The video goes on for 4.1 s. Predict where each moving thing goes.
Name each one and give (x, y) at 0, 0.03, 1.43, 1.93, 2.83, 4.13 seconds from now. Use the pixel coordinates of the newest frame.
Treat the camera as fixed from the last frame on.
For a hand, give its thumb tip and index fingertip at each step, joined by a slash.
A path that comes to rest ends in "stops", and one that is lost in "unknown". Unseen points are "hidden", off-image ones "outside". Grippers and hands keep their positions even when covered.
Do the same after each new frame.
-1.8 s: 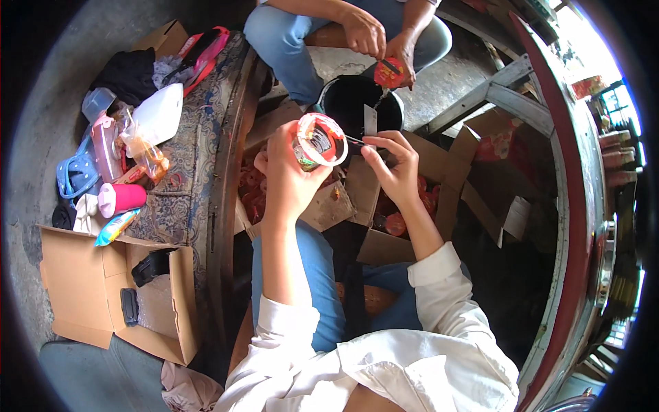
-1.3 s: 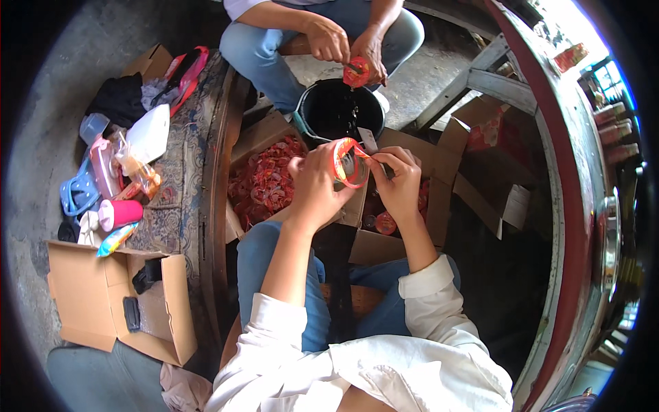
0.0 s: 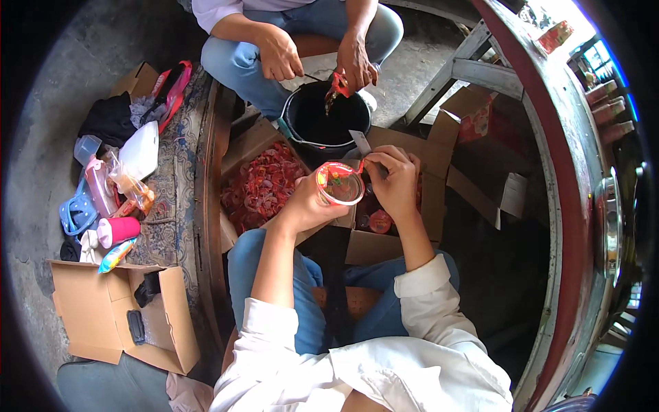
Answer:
clear printed plastic cup with red rim: (339, 184) (339, 184) (332, 175) (310, 163) (214, 157) (325, 164)
flat metal blade: (361, 144) (362, 144) (350, 150) (351, 156) hidden (356, 159)
left hand: (348, 204)/(346, 176) (348, 205)/(346, 176) (345, 192)/(335, 169) (331, 181)/(314, 152) (239, 147)/(210, 147) (344, 189)/(321, 147)
right hand: (368, 163)/(369, 161) (368, 163)/(369, 161) (353, 167)/(357, 166) (347, 172)/(354, 171) (291, 165)/(292, 163) (370, 163)/(367, 158)

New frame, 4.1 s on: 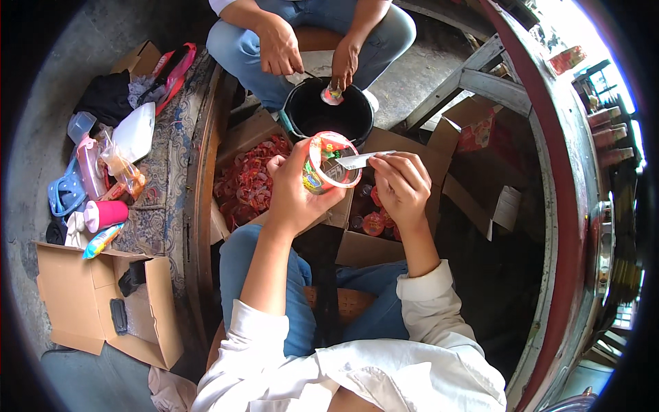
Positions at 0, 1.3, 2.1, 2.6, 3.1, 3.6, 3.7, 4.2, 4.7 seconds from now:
clear printed plastic cup with red rim: (331, 163) (334, 169) (331, 169) (336, 177) (333, 169) (333, 175) (333, 177) (327, 170) (332, 171)
flat metal blade: (362, 160) (354, 165) (360, 164) (360, 167) (351, 166) (343, 173) (345, 173) (352, 167) (367, 163)
left hand: (348, 190)/(327, 144) (352, 192)/(334, 148) (348, 195)/(332, 149) (347, 202)/(340, 162) (345, 193)/(330, 150) (342, 197)/(333, 157) (343, 201)/(334, 160) (336, 194)/(327, 155) (339, 197)/(335, 157)
right hand: (376, 166)/(375, 160) (368, 178)/(365, 167) (374, 179)/(370, 166) (368, 182)/(362, 169) (370, 170)/(364, 146) (362, 173)/(358, 149) (362, 172)/(360, 149) (369, 169)/(366, 145) (374, 166)/(370, 141)

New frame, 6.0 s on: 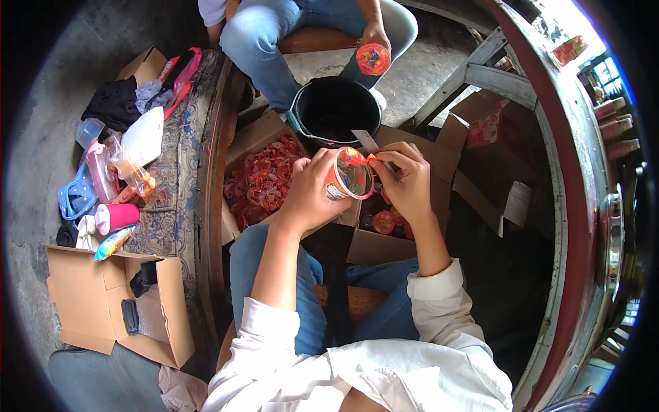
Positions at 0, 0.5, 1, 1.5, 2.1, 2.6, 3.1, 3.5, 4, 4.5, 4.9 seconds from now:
clear printed plastic cup with red rim: (348, 175) (345, 172) (342, 170) (319, 153) (224, 143) (327, 150) (338, 161) (341, 166) stops
flat metal blade: (367, 142) (374, 139) (360, 146) hidden hidden (362, 142) (366, 153) (362, 158) (369, 153) (359, 162) (369, 158)
red lid film scrap: (372, 159) (381, 152) (371, 161) (358, 164) hidden hidden hidden hidden hidden hidden hidden
left hand: (350, 198)/(347, 154) (352, 196)/(344, 153) (350, 191)/(339, 149) (328, 173)/(307, 134) (254, 140)/(217, 132) (335, 170)/(315, 132) (350, 184)/(329, 142) (353, 190)/(339, 147) (348, 192)/(342, 150) (346, 192)/(338, 149) (346, 193)/(347, 153)
right hand: (371, 165)/(376, 158) (380, 161)/(382, 155) (371, 167)/(375, 161) (352, 166)/(357, 163) (288, 158)/(287, 155) (385, 148)/(382, 142) (383, 165)/(379, 155) (379, 169)/(375, 159) (382, 162)/(382, 139) (382, 173)/(373, 162) (382, 166)/(378, 150)

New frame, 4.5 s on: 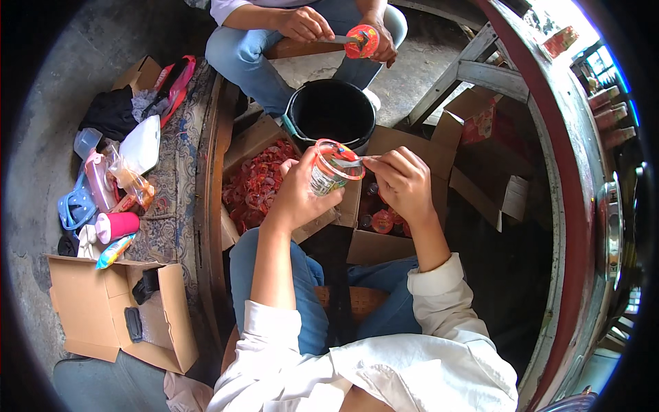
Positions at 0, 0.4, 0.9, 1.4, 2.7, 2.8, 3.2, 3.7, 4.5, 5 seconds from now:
clear printed plastic cup with red rim: (335, 168) (335, 169) (336, 168) (345, 179) (340, 173) (343, 170) (340, 171) (349, 180) (238, 147) (232, 142)
flat metal blade: (353, 163) (363, 158) (354, 164) (362, 173) (379, 141) (385, 136) (362, 137) (361, 138) (323, 142) (306, 145)
red lid film scrap: hidden hidden hidden hidden (363, 142) (370, 140) (375, 149) (376, 145) hidden hidden
left hand: (342, 192)/(332, 150) (341, 194)/(341, 154) (350, 192)/(336, 150) (358, 206)/(350, 166) (349, 197)/(342, 153) (349, 197)/(342, 151) (344, 198)/(338, 149) (360, 206)/(351, 159) (258, 156)/(214, 133) (252, 151)/(215, 135)
right hand: (376, 172)/(367, 162) (376, 166)/(371, 150) (375, 167)/(365, 148) (374, 170)/(362, 148) (377, 158)/(389, 127) (381, 154)/(392, 130) (368, 162)/(368, 155) (368, 155)/(373, 154) (277, 168)/(278, 165) (305, 163)/(304, 154)

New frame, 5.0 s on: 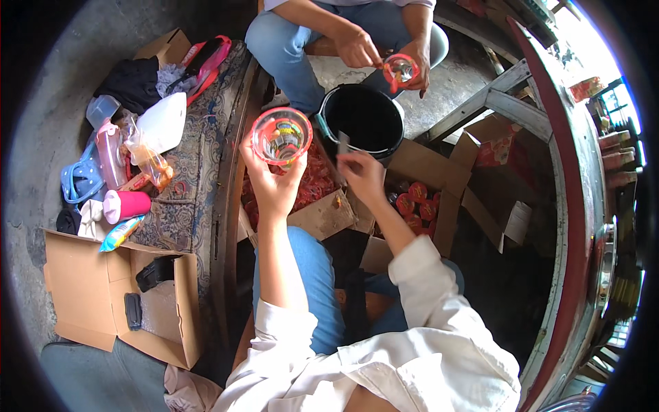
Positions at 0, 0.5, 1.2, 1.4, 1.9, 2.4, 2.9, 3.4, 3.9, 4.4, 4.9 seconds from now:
clear printed plastic cup with red rim: (281, 137) (338, 124) (338, 136) (338, 134) (386, 151) (485, 147) (555, 145) (618, 190) (605, 189) (606, 191) (609, 194)
flat metal blade: (343, 149) (438, 183) (441, 180) (447, 179) (464, 197) (499, 185) hidden hidden hidden hidden hidden
left hand: (301, 150)/(263, 127) (340, 135)/(337, 112) (339, 132)/(340, 121) (341, 147)/(333, 130) (397, 141)/(393, 139) (492, 134)/(487, 133) (548, 170)/(530, 155) unknown
right hand: (340, 167)/(340, 158) (433, 190)/(438, 181) (432, 188)/(437, 179) (438, 191)/(444, 183) (461, 195)/(465, 189) (460, 196)/(486, 186) (539, 170)/(549, 176) (623, 177)/(627, 192) (608, 174)/(616, 182) (608, 175)/(619, 173) (621, 222)/(620, 216)

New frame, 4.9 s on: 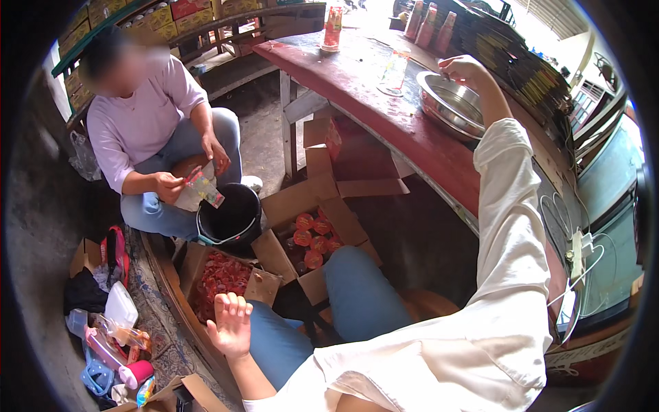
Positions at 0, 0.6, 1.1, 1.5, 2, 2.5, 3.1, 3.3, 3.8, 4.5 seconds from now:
sealed drink cup with red lid: (313, 259) (313, 259) (313, 259) (313, 259) (313, 259) (313, 259) (313, 259) (313, 259) (313, 258) (285, 209)
left hand: (205, 324)/(226, 306) (217, 324)/(235, 305) (222, 308)/(240, 294) (222, 304)/(240, 292) (235, 279)/(244, 280) (234, 243)/(260, 219) (206, 253)/(204, 254) (205, 254)/(205, 253) (206, 255)/(207, 252) (222, 241)/(216, 237)
right hand: (441, 67)/(437, 64) (427, 79)/(426, 78) (469, 27)/(436, 36) (439, 75)/(459, 60) (461, 62)/(463, 56) (243, 238)/(258, 210) (308, 264)/(306, 256) (312, 261)/(315, 246) (317, 272)/(322, 248) (299, 218)/(299, 206)

